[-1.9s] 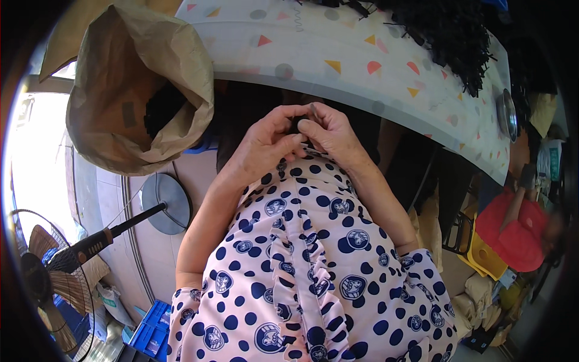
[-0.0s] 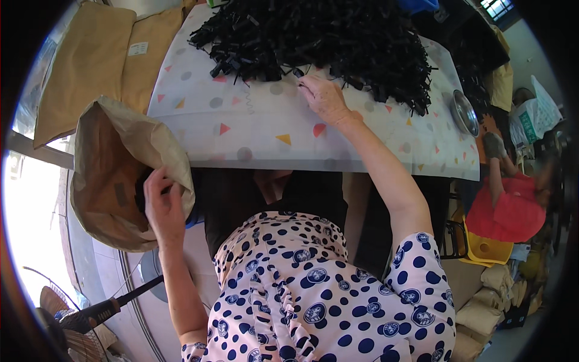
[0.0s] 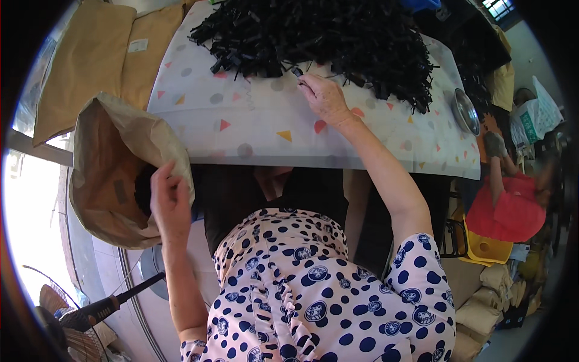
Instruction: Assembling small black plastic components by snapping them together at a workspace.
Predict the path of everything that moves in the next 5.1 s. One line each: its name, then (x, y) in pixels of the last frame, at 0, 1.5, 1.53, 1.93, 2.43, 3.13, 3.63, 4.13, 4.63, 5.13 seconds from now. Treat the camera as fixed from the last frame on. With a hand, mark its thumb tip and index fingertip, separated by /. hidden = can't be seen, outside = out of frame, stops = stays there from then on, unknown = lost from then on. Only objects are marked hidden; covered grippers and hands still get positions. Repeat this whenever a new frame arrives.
small black plastic component: (297, 71) (249, 189) (249, 191) (250, 196) (239, 187) (258, 194) (254, 187) (251, 186) (172, 163) hidden
small metal blade tool: hidden hidden hidden hidden hidden (271, 180) (257, 187) (253, 187) hidden hidden
left hand: (179, 183)/(169, 162) (260, 198)/(252, 181) (259, 198)/(251, 182) (257, 203)/(251, 191) (247, 192)/(241, 179) (259, 201)/(265, 185) (253, 195)/(252, 178) (251, 196)/(252, 176) (174, 176)/(170, 156) (155, 181)/(148, 167)
right hand: (299, 88)/(299, 82) (261, 188)/(259, 193) (260, 189)/(258, 194) (258, 197)/(259, 200) (259, 184)/(255, 184) (260, 192)/(256, 189) (261, 187)/(250, 183) (255, 187)/(246, 185) (311, 114)/(309, 102) (332, 81)/(328, 75)

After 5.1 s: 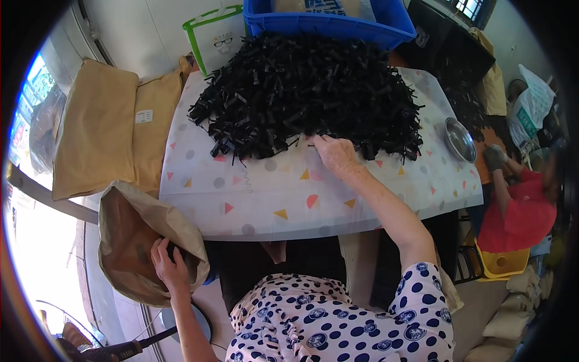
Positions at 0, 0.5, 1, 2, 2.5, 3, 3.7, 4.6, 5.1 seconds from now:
small black plastic component: hidden hidden (262, 215) (268, 262) (266, 273) (267, 264) (264, 264) (257, 266) (257, 267)
small metal blade tool: hidden hidden hidden (275, 252) (270, 267) (270, 263) hidden hidden hidden
left hand: (176, 252)/(169, 240) (241, 242)/(241, 232) (257, 242)/(246, 220) (271, 272)/(267, 255) (266, 281)/(265, 266) (267, 271)/(264, 257) (263, 268)/(262, 254) (252, 268)/(253, 252) (264, 274)/(260, 259)
right hand: (323, 149)/(318, 144) (325, 152)/(322, 148) (271, 225)/(269, 221) (270, 263)/(269, 259) (269, 275)/(269, 267) (274, 263)/(265, 260) (267, 262)/(258, 254) (263, 259)/(261, 259) (264, 265)/(264, 271)

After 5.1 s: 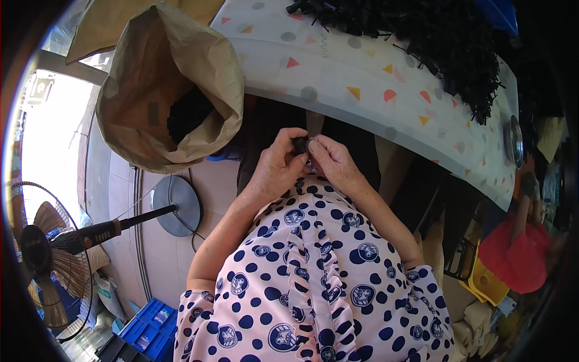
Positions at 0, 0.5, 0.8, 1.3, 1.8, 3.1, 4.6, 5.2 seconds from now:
small black plastic component: hidden hidden hidden hidden (330, 60) (299, 124) (302, 124) (295, 123)
small metal blade tool: hidden (301, 144) (296, 138) hidden hidden hidden (307, 126) hidden
left hand: (303, 157)/(306, 136) (297, 155)/(295, 138) (294, 152)/(292, 133) (188, 119)/(183, 100) (312, 101)/(300, 65) (297, 132)/(298, 113) (298, 135)/(303, 112) (290, 130)/(297, 108)
right hand: (310, 145)/(305, 153) (302, 146)/(298, 150) (298, 142)/(297, 146) (373, 40)/(373, 33) (351, 68)/(343, 72) (304, 125)/(297, 124) (312, 125)/(296, 123) (300, 121)/(289, 113)

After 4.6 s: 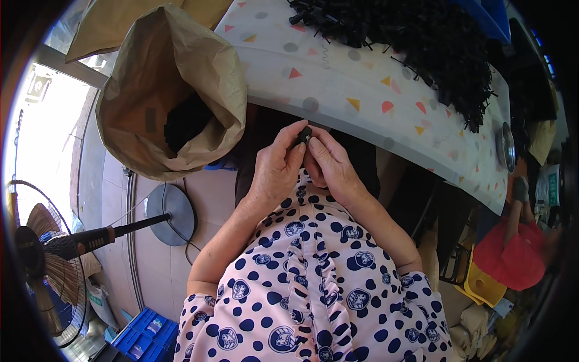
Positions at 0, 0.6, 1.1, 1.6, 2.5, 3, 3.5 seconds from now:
small black plastic component: (304, 135) (297, 134) (186, 113) hidden hidden hidden hidden
small black plastic component: hidden hidden hidden hidden (303, 114) (312, 135) (308, 145)
left hand: (300, 146)/(305, 123) (291, 141)/(300, 120) (186, 120)/(184, 103) (200, 127)/(199, 109) (306, 126)/(301, 103) (312, 148)/(313, 123) (306, 150)/(314, 129)
right hand: (314, 137)/(298, 134) (301, 132)/(290, 124) (369, 51)/(374, 47) (387, 44)/(389, 42) (311, 139)/(314, 136) (326, 141)/(313, 132) (316, 142)/(307, 131)

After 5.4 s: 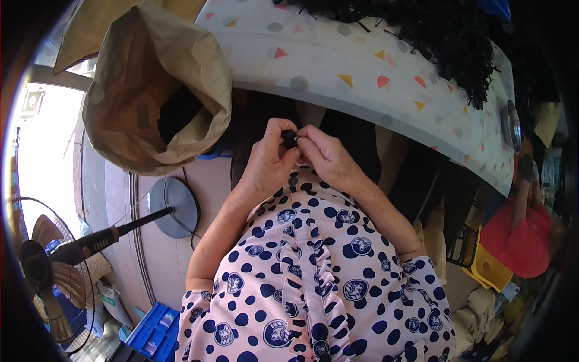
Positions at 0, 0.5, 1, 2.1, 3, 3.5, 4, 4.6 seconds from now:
small black plastic component: (289, 138) (281, 131) (169, 114) hidden hidden hidden hidden hidden
small black plastic component: hidden hidden hidden (294, 134) (285, 131) (303, 143) (300, 131) (293, 129)
small metal blade tool: (297, 138) hidden hidden hidden hidden (321, 129) (303, 131) hidden
left hand: (293, 151)/(291, 132) (284, 140)/(282, 123) (174, 117)/(169, 107) (302, 144)/(297, 125) (281, 131)/(287, 111) (304, 152)/(313, 131) (296, 142)/(302, 117) (291, 137)/(297, 112)
right hand: (299, 141)/(294, 144) (290, 133)/(284, 133) (404, 51)/(407, 50) (309, 136)/(305, 133) (314, 130)/(307, 129) (306, 140)/(301, 134) (308, 132)/(295, 124) (300, 127)/(287, 115)

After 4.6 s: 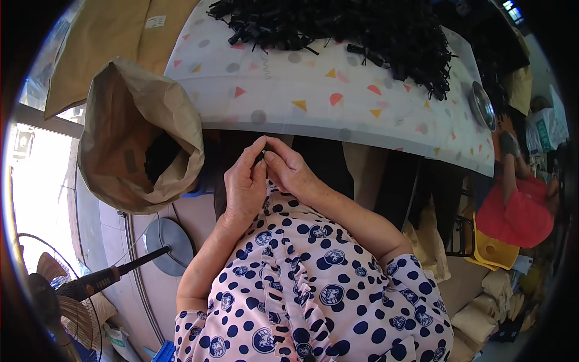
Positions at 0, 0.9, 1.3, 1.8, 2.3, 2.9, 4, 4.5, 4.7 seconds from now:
small black plastic component: hidden (260, 115) (260, 147) (264, 159) (267, 159) (259, 152) (269, 158) (261, 154) (240, 144)
left hand: (261, 163)/(263, 140) (259, 139)/(248, 109) (265, 157)/(260, 136) (274, 167)/(268, 151) (269, 166)/(267, 151) (263, 157)/(261, 141) (272, 168)/(272, 147) (259, 163)/(261, 141) (236, 152)/(238, 131)
right hand: (267, 153)/(256, 143) (278, 125)/(275, 120) (276, 164)/(273, 163) (275, 161)/(273, 162) (273, 161)/(272, 164) (286, 155)/(279, 156) (278, 156)/(267, 152) (264, 152)/(254, 144) (244, 142)/(233, 136)

